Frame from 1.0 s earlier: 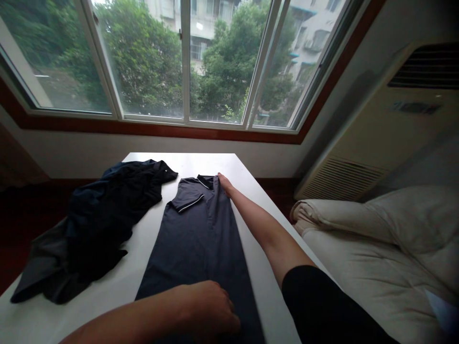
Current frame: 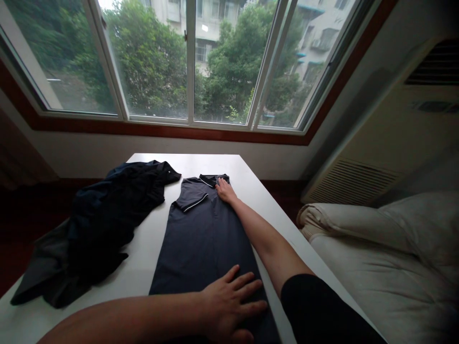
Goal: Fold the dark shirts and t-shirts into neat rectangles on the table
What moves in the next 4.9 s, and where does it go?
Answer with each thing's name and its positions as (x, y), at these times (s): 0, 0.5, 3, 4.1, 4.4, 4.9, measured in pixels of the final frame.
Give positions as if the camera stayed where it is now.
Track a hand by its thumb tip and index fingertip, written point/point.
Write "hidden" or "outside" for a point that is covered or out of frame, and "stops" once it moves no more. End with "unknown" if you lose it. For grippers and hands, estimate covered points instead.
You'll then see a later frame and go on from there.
gray-blue polo shirt: (208, 244) (211, 240) (233, 243) (255, 242) stops
left hand: outside/(272, 305) (270, 320)/(271, 284) unknown
right hand: (216, 185)/(219, 179) (216, 186)/(217, 180) (241, 335)/(231, 324) (325, 328)/(316, 331) (331, 334)/(320, 338) (320, 315)/(331, 329)

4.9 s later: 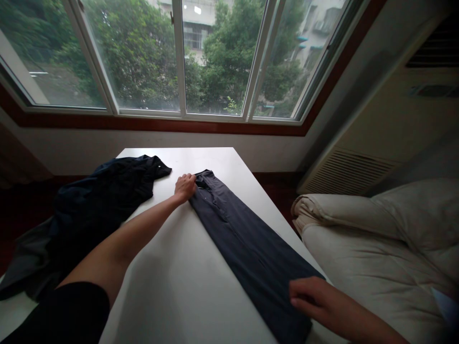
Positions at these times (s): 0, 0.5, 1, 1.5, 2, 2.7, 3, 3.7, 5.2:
left hand: (196, 184)/(196, 183) (212, 201)/(206, 190) (210, 193)/(209, 187) outside/(268, 329) (267, 330)/(267, 316) (265, 324)/(260, 311) (267, 334)/(263, 317) (267, 329)/(261, 316) (267, 328)/(261, 317)
right hand: (294, 303)/(303, 315) (278, 302)/(284, 311) (294, 255)/(294, 259) (295, 262)/(298, 264) (308, 267)/(300, 264) (311, 278)/(300, 271) (302, 268)/(294, 261) (302, 269)/(297, 263) (311, 274)/(296, 263)

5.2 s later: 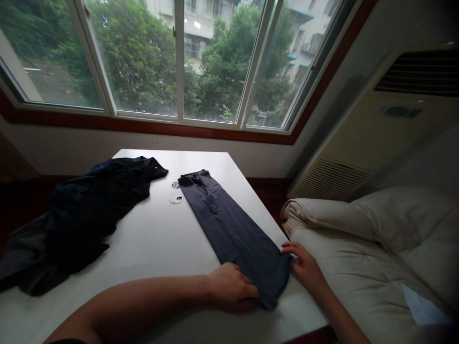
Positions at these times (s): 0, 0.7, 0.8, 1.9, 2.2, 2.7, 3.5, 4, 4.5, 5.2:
gray-blue polo shirt: (232, 229) (235, 240) (237, 244) (208, 210) (209, 208) (208, 207) (206, 209) (206, 208) (204, 204) (211, 190)
left hand: (255, 309)/(250, 301) outside/(263, 331) outside/(267, 341) (183, 194)/(182, 182) (187, 192)/(182, 179) (186, 193)/(186, 187) (187, 197)/(181, 190) (185, 198)/(184, 187) (198, 204)/(195, 193) (191, 200)/(196, 195)
right hand: (294, 264)/(282, 254) (302, 272)/(298, 276) (307, 271)/(303, 277) (214, 185)/(211, 182) (218, 182)/(214, 179) (213, 184)/(211, 178) (201, 190)/(201, 184) (197, 186)/(201, 181) (205, 197)/(205, 190) (209, 202)/(212, 194)

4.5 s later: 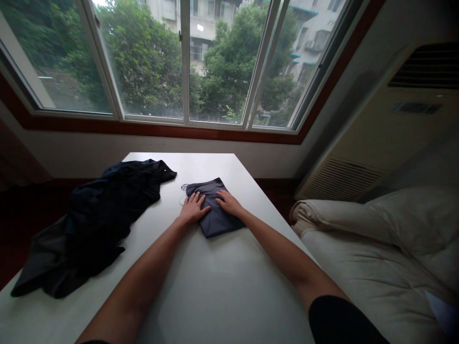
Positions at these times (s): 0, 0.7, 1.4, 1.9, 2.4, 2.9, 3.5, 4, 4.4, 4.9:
gray-blue polo shirt: (214, 207) (222, 193) (224, 192) (223, 193) (222, 193) (222, 193) (222, 193) (223, 194) (221, 198) (226, 193)
left hand: (209, 208)/(205, 196) (203, 204)/(207, 199) (213, 215)/(217, 201) (212, 212)/(216, 210) (215, 214)/(218, 213) (215, 213)/(218, 213) (220, 220)/(223, 211) (223, 224)/(226, 218) (222, 219)/(223, 222) (207, 204)/(208, 207)
right hand: (216, 200)/(215, 193) (220, 205)/(222, 197) (221, 203)/(223, 196) (225, 200)/(226, 193) (225, 203)/(224, 196) (224, 203)/(224, 197) (244, 196)/(244, 196) (248, 201)/(244, 197) (242, 195)/(240, 194) (218, 204)/(220, 195)

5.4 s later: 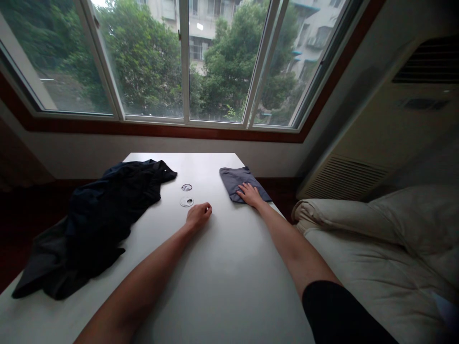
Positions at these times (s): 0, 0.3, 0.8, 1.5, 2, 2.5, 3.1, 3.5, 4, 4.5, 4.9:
gray-blue polo shirt: (243, 184) (243, 184) (230, 200) (223, 213) (224, 220) (215, 232) (216, 231) (216, 227) (215, 212) (220, 202) (220, 200)
left hand: (210, 209)/(211, 211) (211, 210)/(212, 212) (208, 204)/(210, 207) (218, 214)/(213, 202) (221, 219)/(213, 214) (206, 207)/(201, 196) (205, 206)/(202, 197) (203, 203)/(203, 196) (208, 207)/(203, 198) (216, 220)/(215, 205) (207, 207)/(203, 198)
right hand: (238, 193)/(239, 186) (235, 192)/(238, 188) (218, 215)/(219, 208) (220, 201)/(219, 192) (222, 202)/(222, 193) (217, 207)/(216, 198) (223, 201)/(226, 193) (215, 206)/(218, 196) (216, 208)/(218, 198) (231, 199)/(234, 192) (210, 211)/(216, 199)

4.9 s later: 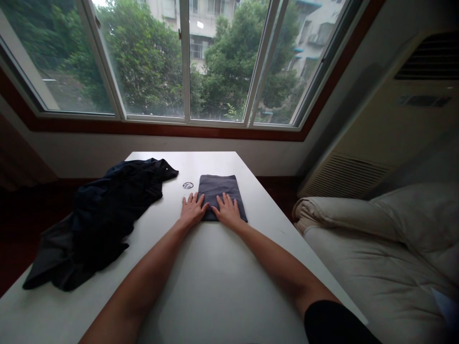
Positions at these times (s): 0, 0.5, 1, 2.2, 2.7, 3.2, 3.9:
gray-blue polo shirt: (221, 197) (221, 195) (234, 185) (240, 178) stops
black collared shirt: (125, 206) (125, 206) (125, 206) (128, 202) (160, 199) (190, 225) (179, 233)
left hand: (208, 204)/(204, 195) (200, 203)/(199, 198) (197, 202)/(198, 198) (162, 196)/(153, 189) (198, 218)/(196, 213) (189, 199)/(186, 192) (126, 204)/(133, 196)
right hand: (211, 207)/(217, 197) (220, 202)/(226, 193) (225, 197)/(229, 189) (229, 191)/(234, 184) (218, 192)/(217, 191) (217, 200)/(217, 197) (230, 192)/(227, 192)

